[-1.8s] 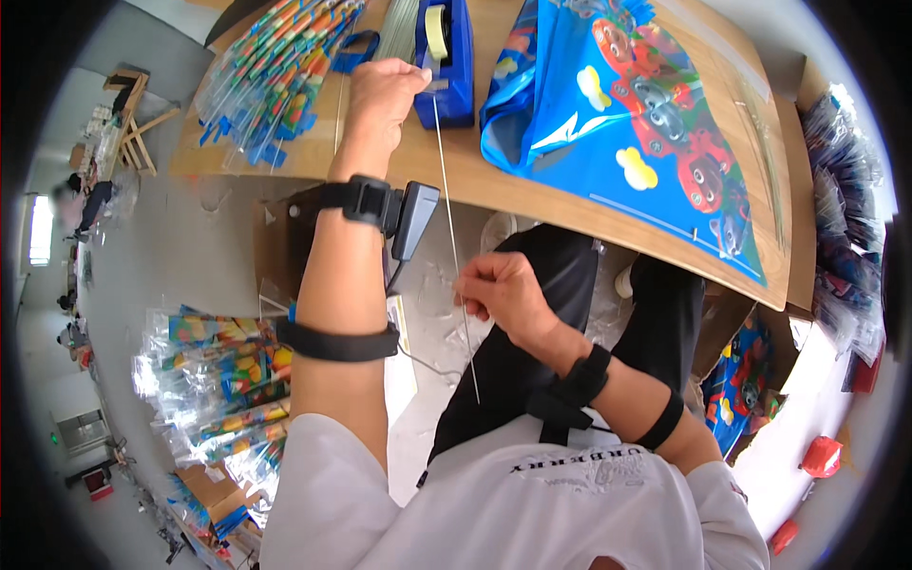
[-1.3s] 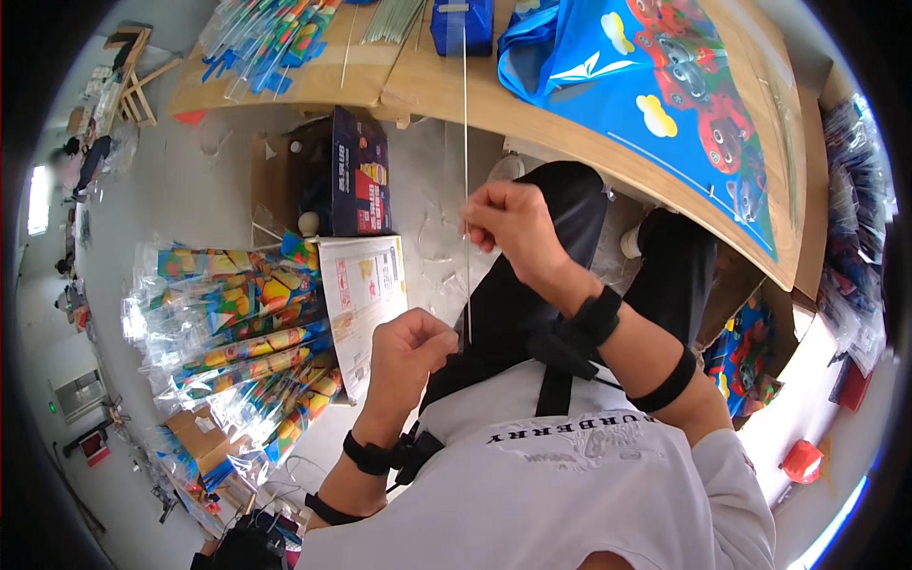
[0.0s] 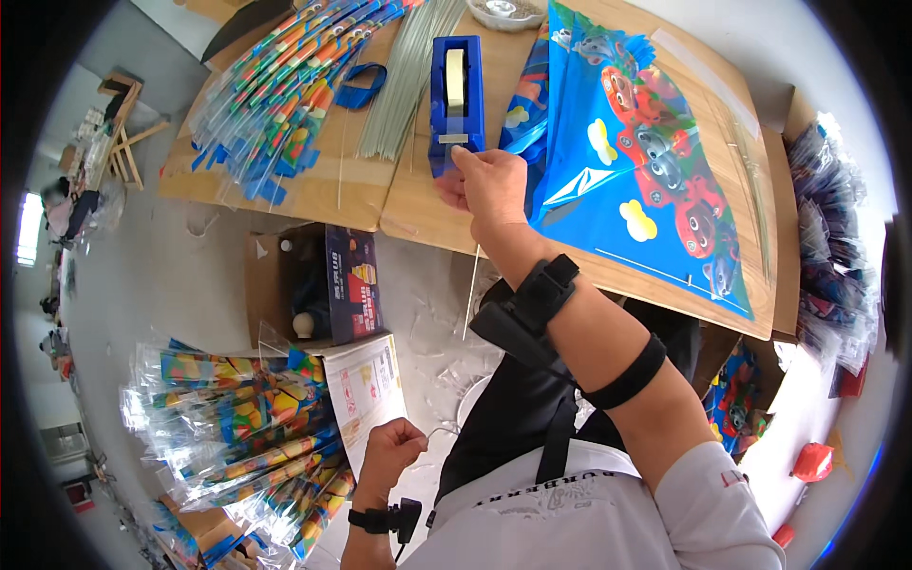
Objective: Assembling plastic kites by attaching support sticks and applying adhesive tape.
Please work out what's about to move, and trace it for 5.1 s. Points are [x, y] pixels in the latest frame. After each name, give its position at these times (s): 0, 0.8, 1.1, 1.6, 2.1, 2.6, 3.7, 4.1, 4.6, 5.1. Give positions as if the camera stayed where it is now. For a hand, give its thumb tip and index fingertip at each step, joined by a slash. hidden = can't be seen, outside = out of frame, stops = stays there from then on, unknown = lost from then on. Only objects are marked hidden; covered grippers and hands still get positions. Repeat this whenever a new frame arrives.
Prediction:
long clear tape strip: [439, 292] [567, 332] [641, 298] [630, 282] [650, 283] [647, 280] [645, 278] [646, 275] stops
left hand: [424, 442]/[422, 442] [439, 388]/[437, 388] [549, 292]/[541, 296] unknown
right hand: [453, 150]/[453, 167] [715, 279]/[718, 282] [741, 323]/[740, 327] [742, 315]/[742, 318] [740, 310]/[741, 318] [741, 309]/[743, 317] [743, 310]/[745, 324] [744, 309]/[747, 323] [672, 311]/[676, 314] [619, 314]/[626, 313]

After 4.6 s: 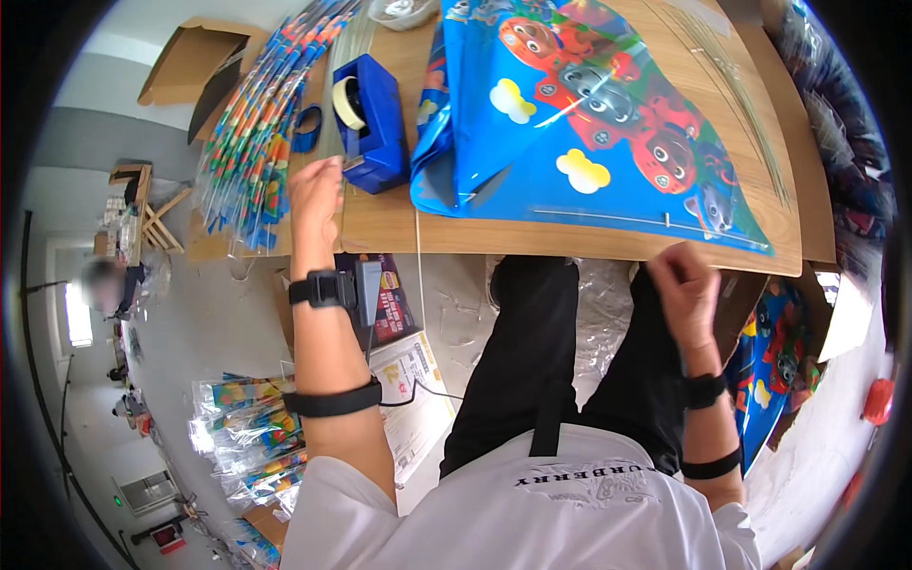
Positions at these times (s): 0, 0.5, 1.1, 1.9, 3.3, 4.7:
short clear tape piece: hidden [350, 149] [359, 192] [357, 177] [653, 201] [654, 224]
left hand: [340, 160]/[342, 160] [348, 164]/[345, 163] [369, 192]/[363, 195] [358, 181]/[345, 183] [666, 217]/[645, 189] [640, 230]/[644, 222]
right hand: [656, 262]/[662, 265] [593, 276]/[601, 274] [594, 275]/[601, 272] [591, 270]/[600, 268] [686, 264]/[692, 252] [668, 272]/[680, 232]

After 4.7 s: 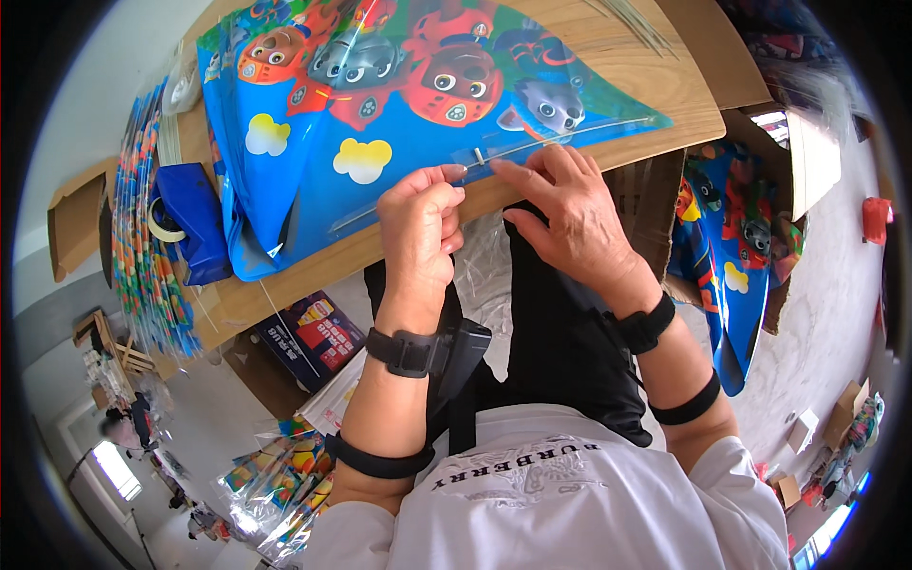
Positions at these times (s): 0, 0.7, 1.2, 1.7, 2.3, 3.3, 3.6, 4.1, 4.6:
blue cartoon kite sheet: [368, 110] [368, 110] [368, 110] [368, 110] [382, 37] hidden hidden hidden hidden
white stick with connector: hidden hidden hidden hidden hidden [427, 84] [477, 150] [478, 166] [480, 165]
left hand: [455, 187]/[460, 172] [461, 191]/[459, 170] [477, 208]/[458, 149] [476, 210]/[443, 155] [315, 137]/[304, 144] [423, 198]/[420, 203] [357, 238]/[355, 237] [348, 230]/[344, 229] [381, 211]/[377, 209]
right hand: [519, 213]/[506, 163] [505, 222]/[487, 184] [511, 215]/[491, 183] [606, 122]/[607, 116] [639, 24]/[647, 26] [449, 234]/[459, 241] [524, 154]/[529, 135] [505, 158]/[508, 157] [496, 166]/[498, 163]

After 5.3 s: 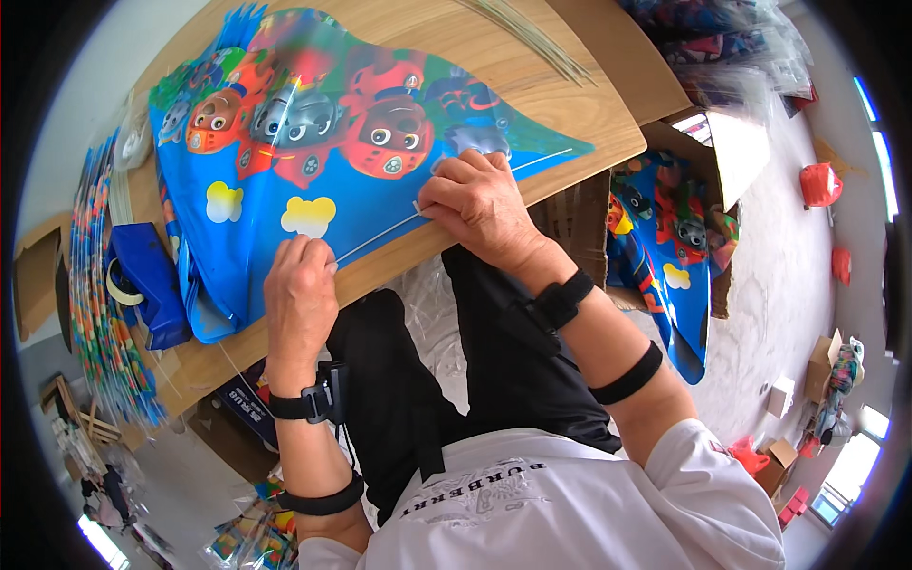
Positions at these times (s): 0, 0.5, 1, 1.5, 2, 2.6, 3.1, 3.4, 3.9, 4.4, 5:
thin pale support stick: [229, 359] [229, 359] [252, 364] [290, 429] [268, 421] [272, 428] [209, 350] stops
long clear tape strip: hidden hidden hidden hidden [158, 304] [267, 423] [250, 428] [238, 410] [233, 423] [247, 403] [247, 407]
left hand: [328, 265]/[326, 263] [292, 294]/[287, 294] [265, 372]/[268, 381] [264, 438]/[267, 435] [157, 306]/[159, 307] [369, 505]/[368, 508] [354, 557]/[352, 555] [333, 530]/[329, 529] [340, 529]/[335, 527] [353, 490]/[353, 490] [360, 490]/[357, 489]
right hand: [434, 211]/[434, 208] [455, 210]/[451, 197] [336, 365]/[337, 361] [305, 442]/[315, 449] [281, 427]/[289, 434] [271, 424]/[279, 428] [217, 340]/[202, 333] [197, 319]/[195, 316] [163, 309]/[169, 315] [164, 314]/[171, 321] [163, 325]/[166, 323]

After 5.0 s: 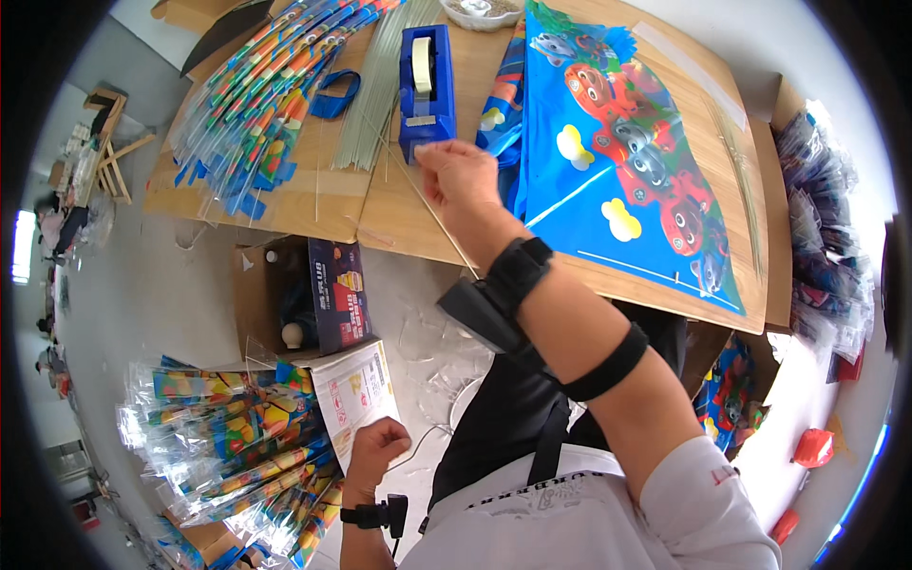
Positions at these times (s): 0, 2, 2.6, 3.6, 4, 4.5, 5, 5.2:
long clear tape strip: [410, 292] [650, 281] [649, 281] [645, 277] stops
left hand: [410, 443]/[407, 441] [548, 245]/[545, 246] [560, 234]/[555, 234] [554, 242]/[547, 237] [549, 240]/[541, 233] [537, 241]/[520, 219] [572, 290]/[582, 245] [531, 273]/[531, 232]
right hand: [414, 151]/[419, 153] [731, 310]/[731, 311] [731, 304]/[732, 313] [732, 304]/[733, 314] [733, 304]/[734, 314] [733, 304]/[736, 319] [715, 316]/[737, 300] [727, 320]/[753, 312]

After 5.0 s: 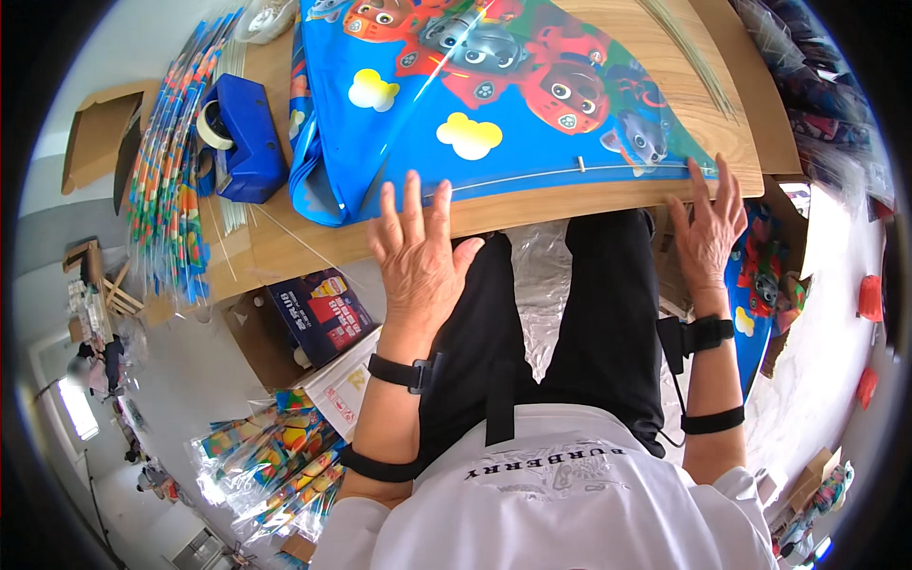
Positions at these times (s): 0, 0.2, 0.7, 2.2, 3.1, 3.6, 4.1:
short clear tape piece: hidden hidden [232, 166] [229, 178] [447, 139] [566, 168] [561, 144]
left hand: [459, 238]/[436, 189] [404, 241]/[377, 204] [228, 174]/[230, 179] [231, 184]/[214, 184] [461, 151]/[425, 130] [558, 167]/[552, 160] [579, 157]/[542, 132]
right hand: [688, 193]/[710, 163] [709, 193]/[742, 172] [507, 237]/[508, 231] [515, 218]/[517, 217] [569, 247]/[573, 244] [608, 195]/[599, 189] [626, 209]/[619, 204]

